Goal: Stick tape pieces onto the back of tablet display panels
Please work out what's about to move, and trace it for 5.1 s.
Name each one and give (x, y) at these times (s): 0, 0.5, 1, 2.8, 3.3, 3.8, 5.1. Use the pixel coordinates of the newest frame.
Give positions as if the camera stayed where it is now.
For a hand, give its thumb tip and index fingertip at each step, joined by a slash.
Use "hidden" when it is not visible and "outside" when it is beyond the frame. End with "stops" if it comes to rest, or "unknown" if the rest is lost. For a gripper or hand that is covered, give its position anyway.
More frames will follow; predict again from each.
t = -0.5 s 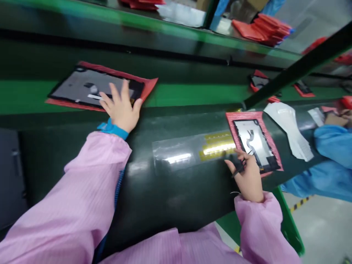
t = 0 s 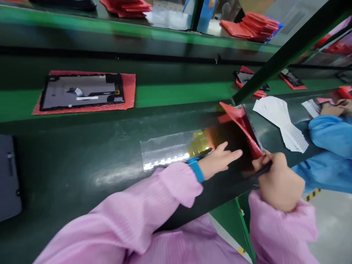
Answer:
black tweezers: (262, 171) (243, 163) (212, 149) hidden (192, 189) (198, 171) (172, 70)
tablet display panel: (250, 131) (165, 142) (140, 157) (138, 156) (138, 156) (110, 98) outside
red bubble wrap bag: (242, 130) (169, 155) (142, 155) (139, 151) (133, 152) (108, 98) outside
red bubble wrap bag: (251, 83) (251, 83) (251, 83) (251, 83) (251, 83) (251, 83) (167, 63)
small yellow tape piece: hidden hidden (192, 151) (142, 189) (141, 187) hidden hidden
left hand: (243, 157)/(236, 148) (159, 158)/(163, 145) (118, 171)/(98, 146) (129, 209)/(140, 190) (138, 205)/(148, 187) (138, 118)/(133, 101) (142, 138)/(139, 112)
right hand: (252, 157)/(254, 161) (231, 152)/(229, 151) (197, 144)/(204, 149) unknown

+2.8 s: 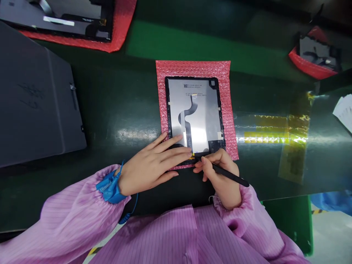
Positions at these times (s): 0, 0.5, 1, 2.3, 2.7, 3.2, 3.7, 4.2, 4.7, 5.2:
black tweezers: hidden (257, 173) (252, 155) outside hidden (259, 103) (323, 70) (211, 114) (294, 138) (285, 135)
tablet display panel: (194, 120) (195, 120) (167, 36) outside stops
red bubble wrap bag: (196, 114) (196, 113) (171, 32) outside stops
tablet display panel: (319, 53) (319, 53) (319, 53) hidden hidden (192, 99) (218, 88) (183, 116) (185, 113) (185, 113)
red bubble wrap bag: (315, 57) (315, 57) (315, 57) outside hidden (115, 13) (159, 118) (180, 125) (181, 117) (181, 117)
left hand: (177, 170)/(192, 156) (185, 170)/(197, 156) (197, 74)/(196, 47) (216, 97)/(232, 56) unknown

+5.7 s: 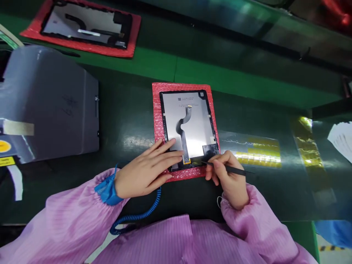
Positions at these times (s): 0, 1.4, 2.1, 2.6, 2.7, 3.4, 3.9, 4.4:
black tweezers: (227, 168) (228, 163) (236, 178) (230, 173) (254, 144) (198, 131) (194, 124) (216, 145)
white tape strip: (17, 182) (17, 182) (31, 175) (200, 173) (198, 142) (175, 131) (176, 134) (177, 134)
left hand: (170, 172)/(183, 158) (183, 175)/(193, 162) (50, 181)/(67, 183) (194, 190)/(208, 169) (185, 169)/(199, 153) (169, 144)/(176, 135) (170, 142)/(176, 130) (163, 128)/(162, 106)
right hand: (215, 160)/(219, 168) (214, 155)/(216, 162) (221, 163)/(215, 165) (191, 166)/(216, 166) (201, 139)/(227, 142) (176, 133)/(191, 130) (171, 130)/(193, 120) (199, 140)/(213, 138)

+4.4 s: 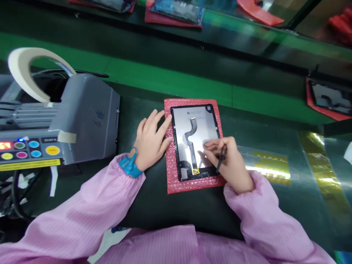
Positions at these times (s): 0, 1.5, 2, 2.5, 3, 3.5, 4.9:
black tweezers: (222, 157) (291, 88) (323, 96) (298, 188) (289, 188) (287, 190) (232, 190)
tablet display panel: (197, 142) (154, 46) stops
red bubble wrap bag: (194, 145) (160, 52) stops
tablet display panel: (332, 98) (322, 82) (322, 26) (205, 148) stops
red bubble wrap bag: (328, 100) (321, 84) hidden (199, 149) (200, 140) stops
white tape strip: (185, 144) (152, 55) stops
small yellow tape piece: hidden hidden hidden (258, 172) (258, 172) (253, 173) (200, 176)
left hand: (172, 138)/(173, 118) (218, 112)/(228, 101) unknown
right hand: (206, 151)/(219, 149) (293, 80)/(304, 79) (299, 68)/(328, 68) (281, 170)/(275, 174) (272, 172)/(272, 179) (271, 174)/(273, 185) (212, 175)/(218, 185)

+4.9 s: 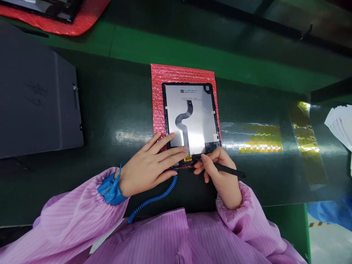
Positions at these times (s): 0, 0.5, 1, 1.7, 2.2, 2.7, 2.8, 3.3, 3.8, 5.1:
black tweezers: (221, 167) (235, 166) (238, 170) (235, 174) (222, 186) (203, 125) (203, 125) (197, 119) (223, 111) (258, 166)
white tape strip: hidden outside outside outside (184, 189) (178, 128) (177, 126) (177, 128) stops
left hand: (176, 170)/(188, 154) (185, 178)/(195, 159) outside/(61, 167) outside/(40, 189) (179, 217)/(195, 202) (172, 163)/(181, 163) (170, 156)/(179, 153) (173, 148)/(178, 136) (114, 189)/(133, 164) outside/(6, 181)
right hand: (200, 155)/(207, 165) (221, 153)/(224, 162) (219, 155)/(221, 162) (218, 159)/(221, 165) (191, 190)/(207, 181) (175, 127)/(200, 124) (174, 125)/(197, 123) (172, 126)/(194, 120) (206, 102)/(222, 108) (243, 157)/(248, 159)

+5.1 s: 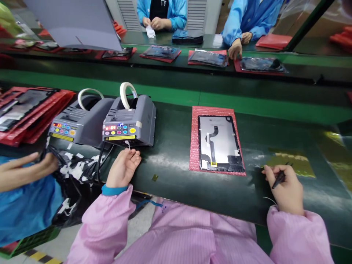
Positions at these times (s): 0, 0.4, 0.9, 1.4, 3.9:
black tweezers: (279, 177) (280, 181) (293, 170) (255, 165) (301, 97)
tablet display panel: (220, 144) (220, 144) (220, 144) (217, 140) (214, 72)
red bubble wrap bag: (217, 141) (217, 141) (217, 141) (213, 137) (211, 73)
tablet display panel: hidden outside outside outside (319, 81)
red bubble wrap bag: hidden outside outside outside (315, 87)
white tape strip: (128, 144) (169, 183) hidden hidden (197, 112)
small yellow tape piece: (214, 164) (214, 164) (214, 164) (214, 160) (205, 81)
left hand: (128, 145)/(129, 152) (158, 180)/(161, 177) (202, 168)/(212, 159) (202, 166)/(208, 156) (193, 132)/(195, 115)
right hand: (263, 166)/(271, 173) (265, 167)/(272, 172) (275, 165)/(280, 165) (246, 161)/(245, 162) (301, 101)/(303, 94)

